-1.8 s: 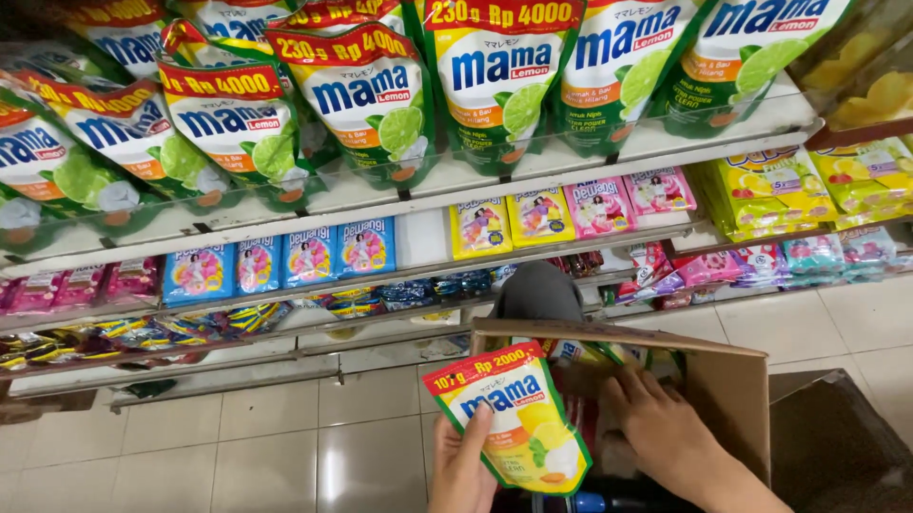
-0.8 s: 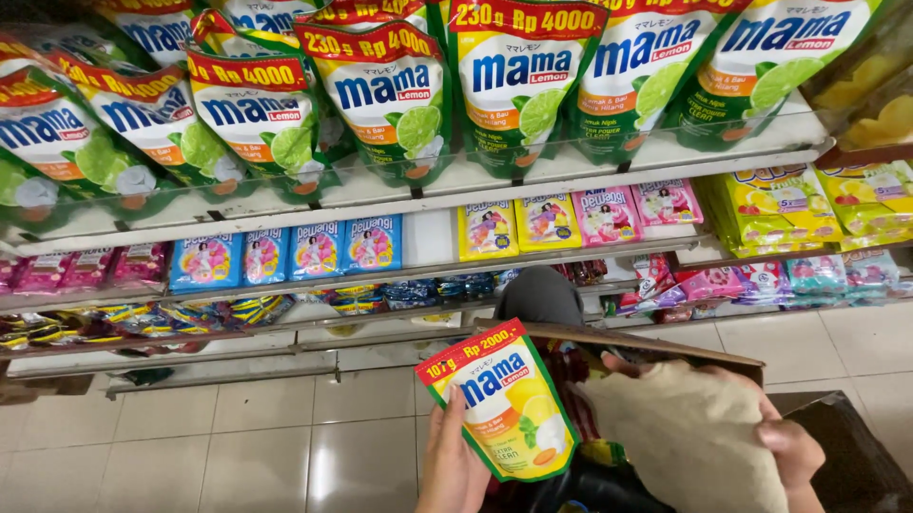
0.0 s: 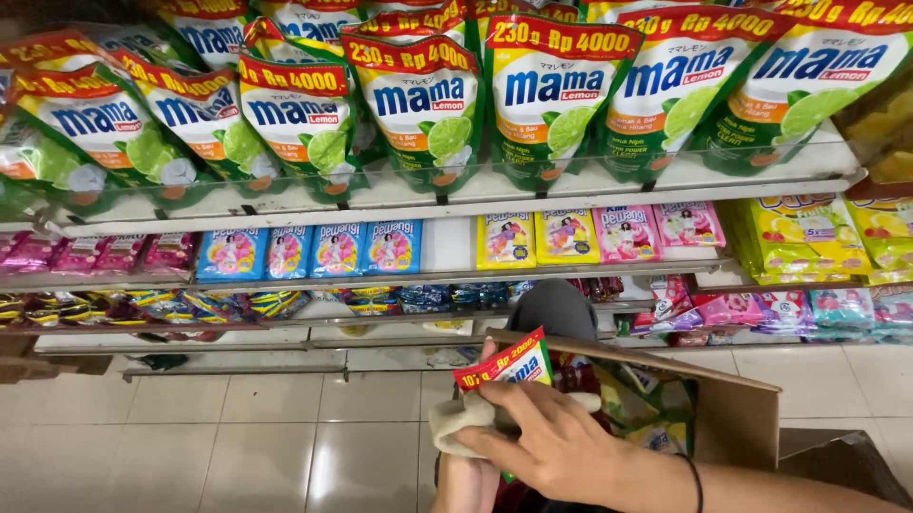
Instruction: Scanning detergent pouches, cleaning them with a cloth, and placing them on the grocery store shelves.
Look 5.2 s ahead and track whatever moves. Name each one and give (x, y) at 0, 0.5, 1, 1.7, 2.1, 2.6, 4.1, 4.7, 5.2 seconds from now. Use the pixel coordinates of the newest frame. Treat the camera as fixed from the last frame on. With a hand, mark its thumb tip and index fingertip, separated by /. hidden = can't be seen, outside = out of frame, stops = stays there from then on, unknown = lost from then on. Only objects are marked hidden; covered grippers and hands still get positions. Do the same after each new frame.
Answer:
yellow Mama Lemon detergent pouch: (508, 378) (512, 403) (503, 359) (500, 416) (486, 407) (516, 430) (517, 420) (504, 419) (505, 415)
beige cloth: (468, 422) (550, 338) (458, 392) (502, 383) (515, 443) (537, 362) (537, 499) (488, 418) (555, 330)
left hand: (465, 388)/(490, 352) (454, 390)/(477, 344) (439, 405)/(466, 363) (442, 391)/(469, 344) (427, 400)/(442, 351) (494, 404)/(504, 385) (478, 407)/(527, 362) (439, 389)/(503, 349) (447, 393)/(489, 345)
right hand: (497, 450)/(463, 429) (550, 350)/(533, 311) (477, 421)/(453, 378) (532, 431)/(490, 383) (553, 480)/(513, 440) (532, 405)/(520, 362) outside/(556, 498) (508, 434)/(468, 414) (555, 357)/(547, 326)

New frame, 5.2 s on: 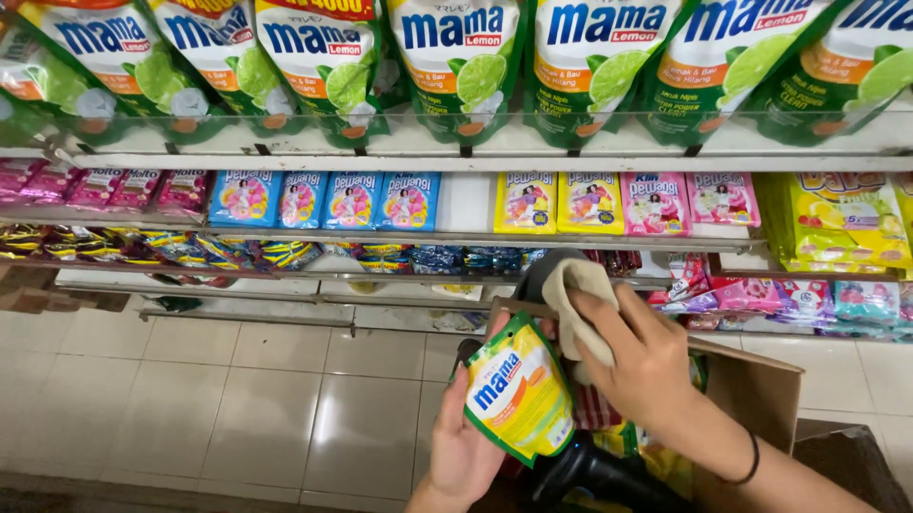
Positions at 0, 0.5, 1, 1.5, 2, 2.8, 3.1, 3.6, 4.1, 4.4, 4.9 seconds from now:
yellow Mama Lemon detergent pouch: (519, 392) (511, 384) (514, 409) (522, 403) (526, 413) (526, 410) (522, 414) (513, 410) (483, 380) (481, 383) (480, 374)
beige cloth: (579, 306) (502, 443) (505, 397) (580, 474) (554, 489) (586, 487) (646, 412) (614, 444) (746, 373) (578, 451) (536, 473)
left hand: (459, 365)/(507, 317) (459, 372)/(499, 314) (465, 366)/(513, 314) (473, 369)/(520, 321) (473, 373)/(521, 330) (466, 371)/(510, 328) (448, 378)/(492, 327) (532, 444)/(533, 370) (482, 388)/(478, 353) (472, 384)/(478, 349) (484, 375)/(484, 347)
right hand: (577, 334)/(572, 301) (544, 469)/(491, 436) (533, 441)/(492, 398) (644, 485)/(561, 463) outside/(585, 505) outside/(607, 507) (659, 421)/(647, 410) (569, 443)/(573, 391) (731, 397)/(716, 367) (583, 469)/(561, 450) (562, 479)/(542, 450)

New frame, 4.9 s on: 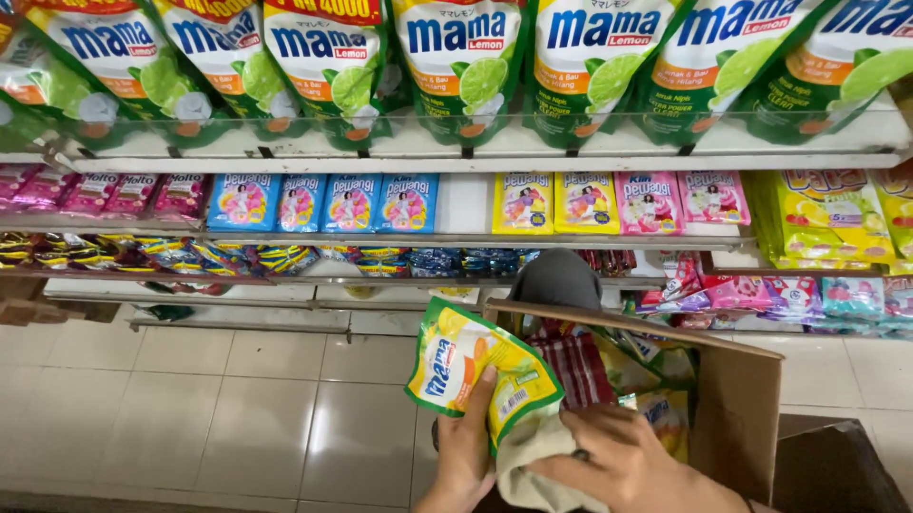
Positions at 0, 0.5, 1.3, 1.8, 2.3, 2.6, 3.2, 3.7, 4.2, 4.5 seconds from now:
yellow Mama Lemon detergent pouch: (482, 373) (501, 372) (450, 393) (448, 380) (427, 375) (457, 387) (471, 416) (520, 440) (509, 411) (513, 427)
beige cloth: (542, 463) (638, 392) (617, 420) (704, 428) stops
red plaid cloth: (573, 366) (573, 366) (573, 366) (561, 367) (647, 413) (555, 396) (571, 411) (600, 395) (613, 393) (619, 391)
left hand: (486, 374)/(486, 347) (463, 376)/(491, 345) (363, 398)/(429, 329) (371, 385)/(431, 320) (347, 386)/(403, 315) (415, 395)/(475, 325) (542, 396)/(571, 362) (452, 460)/(534, 361) (431, 440)/(543, 336) (494, 445)/(557, 362)
right hand: (565, 475)/(545, 445) (622, 396)/(619, 366) (650, 444)/(611, 396) (540, 430)/(526, 400) (658, 389)/(614, 365) (584, 487)/(542, 437) (556, 492)/(517, 461) (534, 444)/(530, 393) (534, 441)/(536, 392) (535, 449)/(540, 394)

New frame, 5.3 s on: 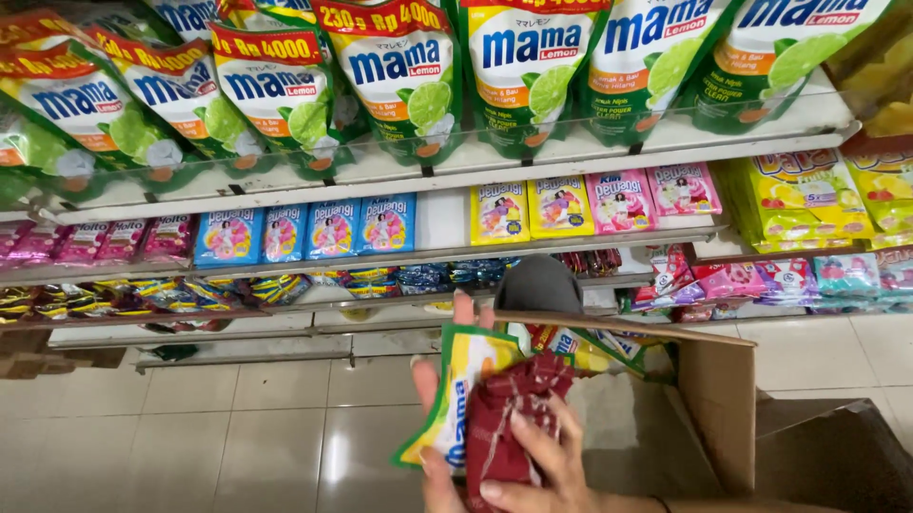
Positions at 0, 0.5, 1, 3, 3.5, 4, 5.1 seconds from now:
yellow Mama Lemon detergent pouch: (459, 399) (493, 434) (471, 420) (410, 397) (408, 393) (347, 414) (426, 429)
red plaid cloth: (514, 425) (546, 405) (588, 384) (471, 423) (473, 420) (511, 369) (531, 365)
black barcode scanner: (504, 476) (504, 476) (504, 476) (504, 476) (504, 476) (504, 476) (529, 458)
left hand: (428, 439)/(438, 339) (489, 454)/(542, 368) (409, 440)/(413, 373) (376, 435)/(437, 353) (342, 415)/(419, 335) (250, 436)/(296, 356) (398, 458)/(410, 365)
right hand: (497, 488)/(500, 469) (541, 427)/(558, 366) (547, 410)/(546, 364) (485, 494)/(453, 484) (482, 476)/(449, 464) (562, 440)/(522, 411) (570, 494)/(536, 425)

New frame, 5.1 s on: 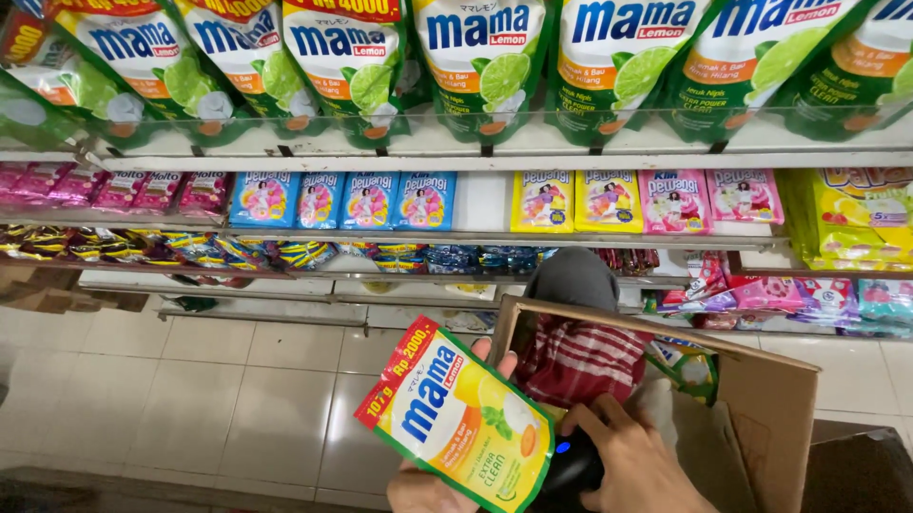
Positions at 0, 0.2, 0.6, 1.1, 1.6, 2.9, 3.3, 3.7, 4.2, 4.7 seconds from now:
yellow Mama Lemon detergent pouch: (459, 418) (464, 421) (488, 427) (472, 419) (427, 391) (479, 419) (588, 438) (662, 409) hidden outside
black barcode scanner: (573, 463) (574, 466) (593, 443) (615, 421) (609, 466) (554, 479) stops
left hand: (432, 446)/(445, 349) (485, 501)/(448, 350) (519, 480)/(477, 352) (490, 418)/(462, 332) (456, 375)/(382, 367) (490, 398)/(425, 368) (606, 449)/(595, 436) (632, 357)/(651, 328) (665, 13)/(670, 9) outside
right hand: (593, 494)/(563, 421) (592, 492)/(564, 421) (583, 483)/(573, 403) (604, 461)/(621, 384) (591, 477)/(623, 419) (585, 468)/(553, 438) unknown

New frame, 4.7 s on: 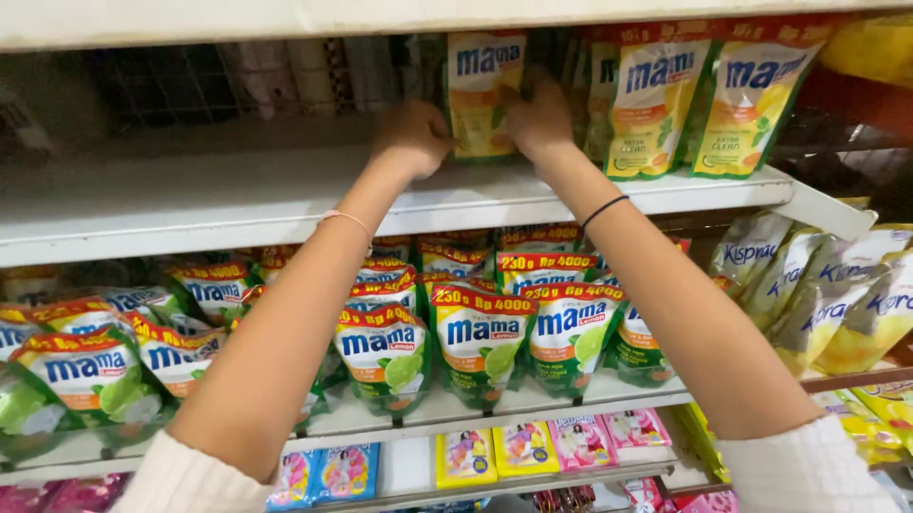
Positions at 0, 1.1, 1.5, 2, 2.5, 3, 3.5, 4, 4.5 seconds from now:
yellow Mama Lemon detergent pouch: (485, 93) (520, 84) (526, 86) (506, 114) hidden hidden hidden hidden hidden
left hand: (458, 141)/(447, 144) (472, 110)/(468, 110) (471, 120)/(466, 116) (456, 221)/(451, 188) outside outside outside outside outside
right hand: (501, 92)/(508, 81) (459, 182)/(487, 166) (457, 179)/(488, 151) (447, 182)/(480, 169) (496, 431)/(496, 421) outside outside outside outside

